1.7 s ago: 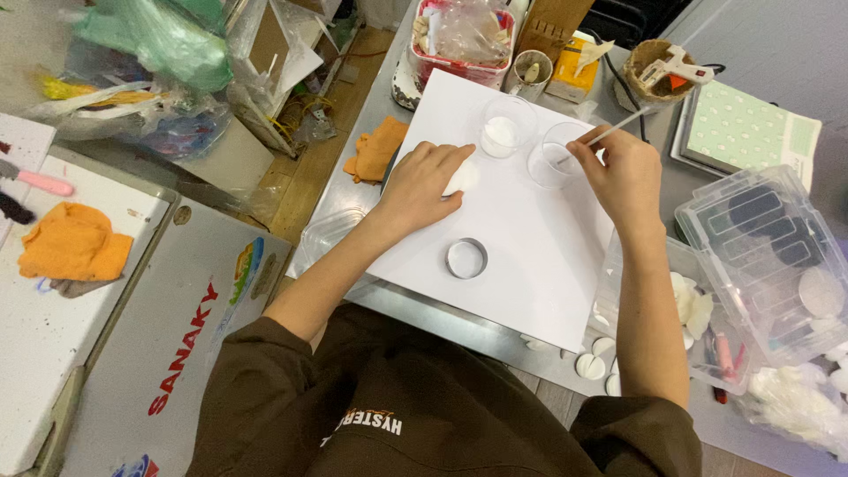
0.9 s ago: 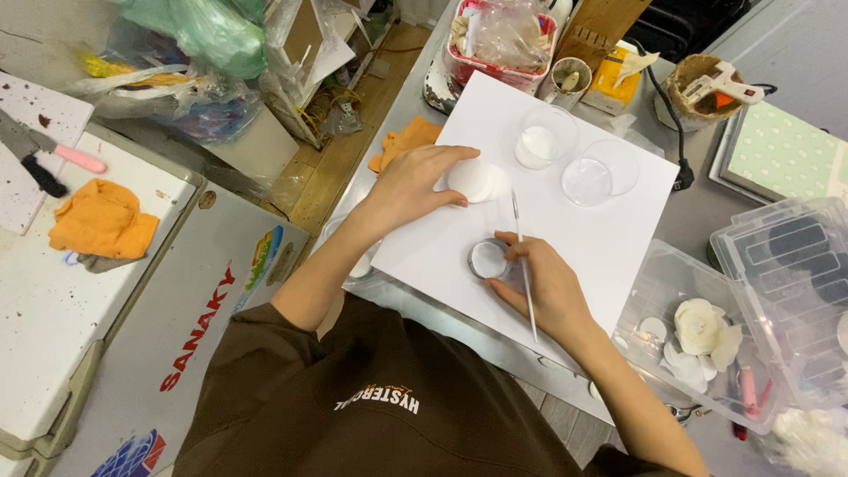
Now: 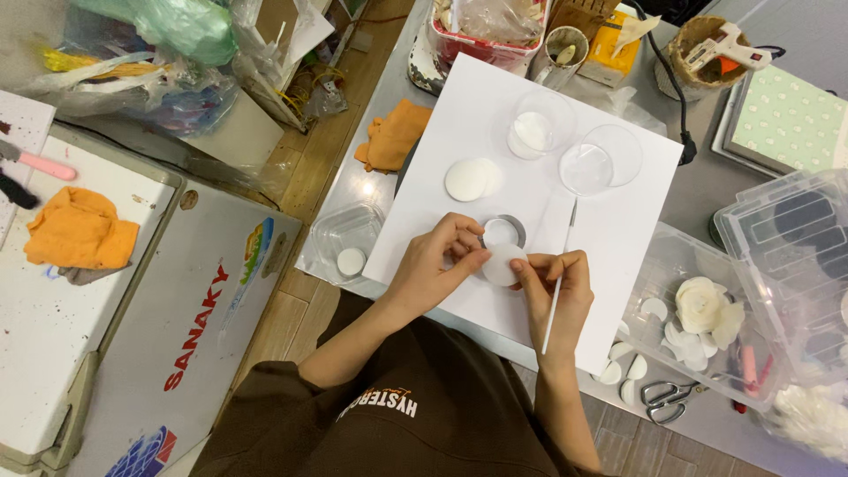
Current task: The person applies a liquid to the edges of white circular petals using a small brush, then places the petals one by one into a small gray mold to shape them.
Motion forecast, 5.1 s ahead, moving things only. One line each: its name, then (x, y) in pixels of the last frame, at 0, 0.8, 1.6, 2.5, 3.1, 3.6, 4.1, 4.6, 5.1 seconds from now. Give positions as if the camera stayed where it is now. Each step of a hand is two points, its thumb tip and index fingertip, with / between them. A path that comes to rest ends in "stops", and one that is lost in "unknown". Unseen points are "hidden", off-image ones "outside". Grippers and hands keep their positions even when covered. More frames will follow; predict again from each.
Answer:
thin white brush: (559, 276) (569, 261) (568, 260) (569, 265) (544, 263) (540, 282) (552, 287) (549, 288) (580, 287)
gray ring mold: (504, 235) (504, 235) (504, 235) (504, 235) (504, 235) (497, 258) stops
left hand: (486, 254)/(477, 234) (483, 246)/(469, 227) (483, 247)/(477, 235) (498, 252)/(488, 249) (488, 249)/(483, 242) (479, 250)/(483, 243) (459, 207)/(460, 153) (461, 214)/(467, 156) (509, 271)/(518, 208)
right hand: (518, 258)/(549, 275) (519, 249)/(546, 259) (517, 246)/(543, 252) (524, 246)/(543, 259) (515, 262)/(528, 274) (507, 280)/(522, 286) (513, 281)/(525, 283) (512, 282)/(522, 283) (532, 279)/(556, 275)

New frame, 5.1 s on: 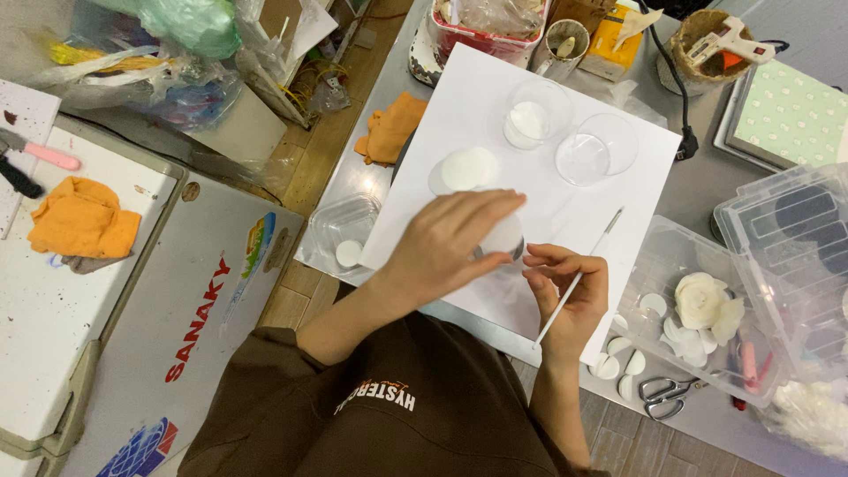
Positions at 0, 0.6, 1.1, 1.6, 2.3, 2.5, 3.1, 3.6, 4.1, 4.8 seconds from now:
thin white brush: (579, 277) (616, 292) (615, 280) (586, 274) (589, 275) (574, 274) stops
white round petal: (500, 232) (556, 251) (551, 251) (515, 259) (513, 260) (502, 261) (497, 258) (500, 260) stops
white round petal: hidden (467, 186) (453, 170) stops
left hand: (508, 261)/(517, 197) (462, 190)/(464, 164) (497, 276)/(497, 253) (483, 233)/(492, 227) (490, 228)/(473, 236) (490, 247)/(473, 252) (489, 242)/(474, 250) (492, 243)/(474, 251) (491, 243)/(473, 251) (500, 265)/(491, 254)
right hand: (532, 269)/(556, 265) (574, 260)/(602, 280) (570, 258)/(601, 270) (535, 262)/(572, 265) (536, 264)/(571, 271) (521, 265)/(557, 272) (518, 262)/(550, 269) stops

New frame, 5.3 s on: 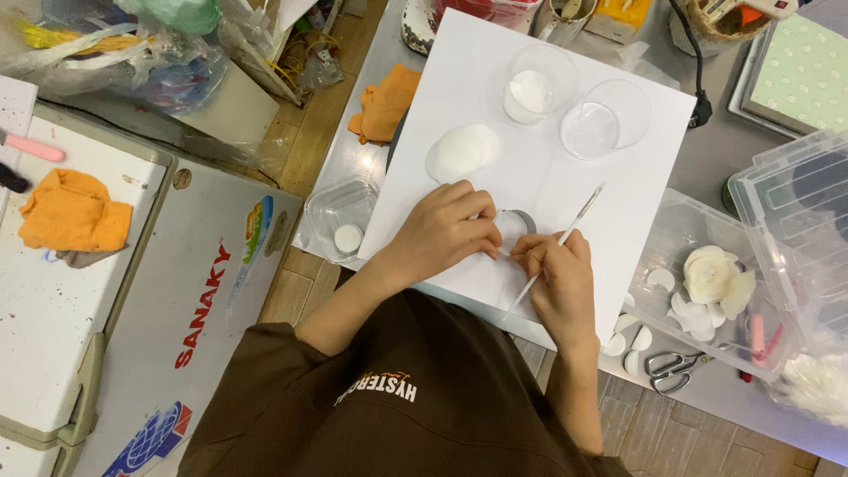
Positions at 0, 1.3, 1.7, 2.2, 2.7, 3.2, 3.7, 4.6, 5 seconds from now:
thin white brush: (553, 253) (609, 251) (604, 246) (609, 242) (616, 239) (661, 257) (659, 289) (621, 273) (598, 253)
white round petal: (449, 160) (449, 160) (449, 160) (449, 160) (449, 160) (449, 160) (444, 165) (494, 192) (536, 242)
left hand: (496, 255)/(487, 241) (495, 258)/(491, 253) (495, 259)/(491, 250) (496, 257)/(493, 251) (497, 257)/(493, 252) (502, 265)/(494, 252) (452, 184)/(453, 150) (477, 200)/(471, 191) (518, 252)/(513, 242)
right hand: (530, 263)/(535, 269) (568, 246)/(561, 251) (562, 241)/(554, 246) (572, 236)/(563, 247) (581, 229)/(569, 243) (639, 241)/(617, 247) (669, 279)/(641, 256) (596, 250)/(596, 245) (547, 247)/(573, 242)

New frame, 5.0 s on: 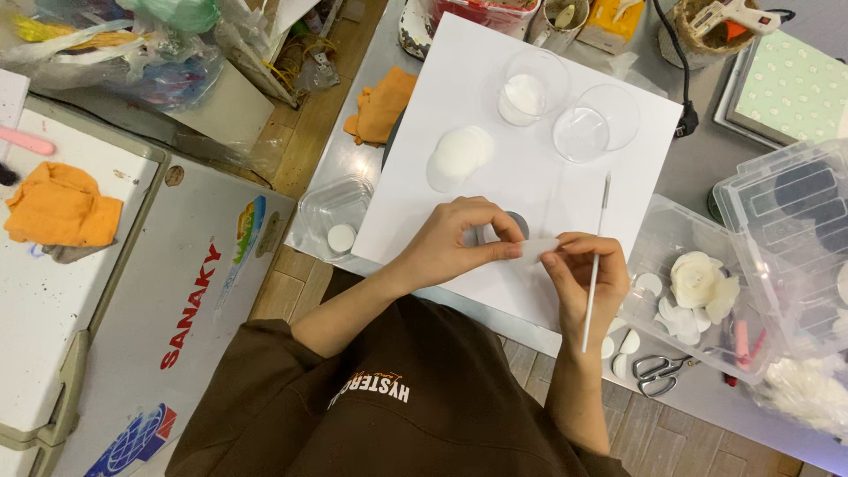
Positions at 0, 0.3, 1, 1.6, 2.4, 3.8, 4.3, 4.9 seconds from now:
thin white brush: (596, 261) (629, 273) (576, 266) (581, 257) (576, 254) (675, 126) (605, 236) (600, 233)
white round petal: (537, 248) (568, 245) (511, 249) (511, 245) (516, 243) (498, 245) stops
left hand: (520, 257)/(515, 247) (509, 265)/(500, 256) (495, 238)/(475, 245) (496, 238)/(474, 244) (514, 249)/(503, 242) (509, 255)/(491, 249) stops
right hand: (546, 253)/(572, 249) (583, 255)/(604, 259) (528, 250)/(550, 247) (529, 243)/(562, 243) (526, 242)/(556, 240) (627, 126)/(628, 135) (556, 234)/(540, 234) (556, 231)/(540, 239)

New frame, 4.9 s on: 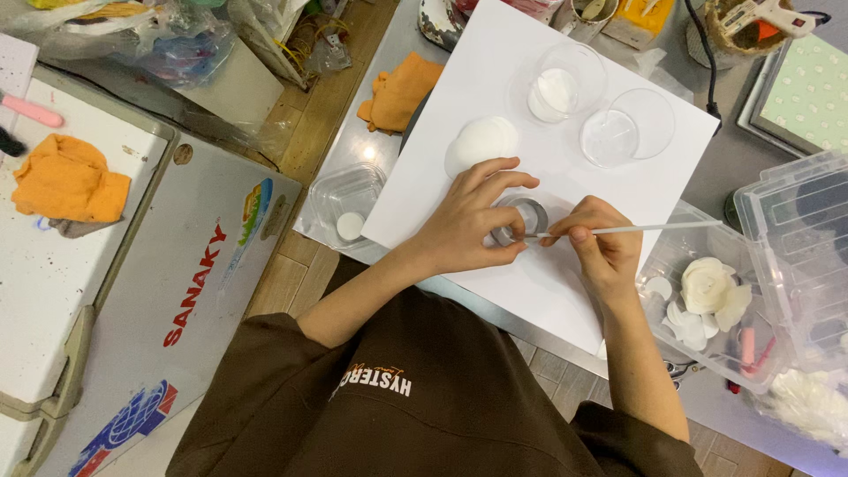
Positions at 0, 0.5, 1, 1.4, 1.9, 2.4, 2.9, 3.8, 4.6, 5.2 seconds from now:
thin white brush: (620, 231) (671, 229) (632, 297) (630, 296) (600, 281) (622, 283) (599, 272) (604, 267) (602, 263) (609, 261)
gray ring mold: (522, 221) (531, 229) (532, 228) (532, 228) (532, 228) (538, 225) stops
white round petal: hidden hidden (475, 156) (475, 172) (535, 257) (553, 253) (533, 252) (536, 250) (532, 249) (543, 245)
left hand: (521, 250)/(505, 242) (491, 238)/(510, 239) (476, 196)/(474, 124) (479, 206)/(471, 137) (525, 244)/(525, 211) (508, 230)/(512, 232) (515, 237)/(516, 231) (534, 235)/(515, 230) (530, 238)/(517, 225) (534, 253)/(525, 244)
right hand: (574, 227)/(555, 235) (642, 221)/(615, 220) (613, 276)/(603, 255) (611, 273)/(605, 266) (553, 264)/(585, 273) (570, 258)/(614, 270) (545, 255)/(589, 258) (555, 249)/(594, 250) (550, 248)/(589, 251) (558, 242)/(587, 250)

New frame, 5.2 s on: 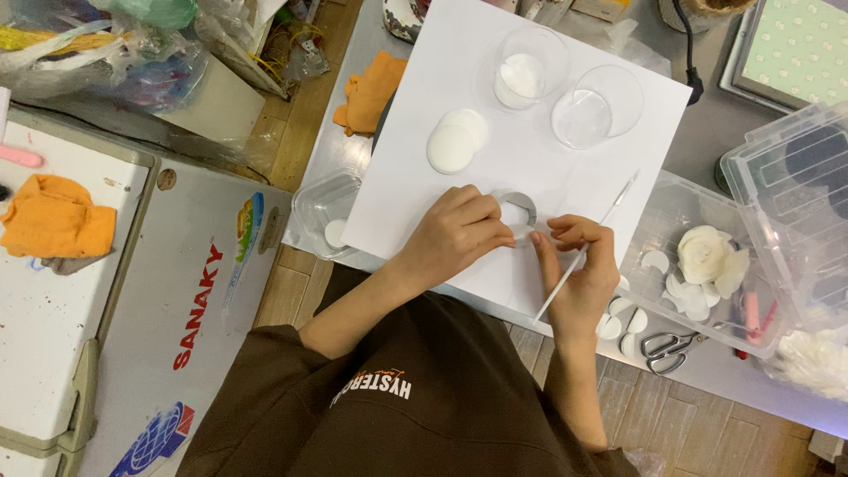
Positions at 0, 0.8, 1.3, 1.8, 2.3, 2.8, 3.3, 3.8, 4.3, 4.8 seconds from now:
thin white brush: (587, 245) (559, 252) (647, 107) (615, 244) (620, 235) (618, 236) (626, 230) (670, 246) (655, 248) (629, 257)
white round petal: (519, 236) (514, 240) (501, 239) (503, 236) (505, 238) (505, 238) (507, 238) hidden hidden hidden
white round petal: hidden hidden hidden hidden hidden hidden hidden (453, 155) (457, 164) (558, 228)
left hand: (512, 245)/(501, 236) (505, 233)/(497, 231) (500, 252)/(494, 229) (499, 247)/(488, 236) (496, 246)/(488, 235) (512, 270)/(502, 240) (510, 257)/(503, 238) (459, 192)/(460, 135) (466, 203)/(469, 135) (512, 261)/(508, 232)
right hand: (535, 231)/(563, 236) (529, 251)/(537, 244) (606, 103)/(617, 109) (563, 232)/(560, 238) (576, 221)/(569, 234) (580, 225)/(569, 233) (585, 219)/(574, 230) (658, 226)/(638, 224) (655, 243)/(629, 221) (580, 233)/(612, 246)

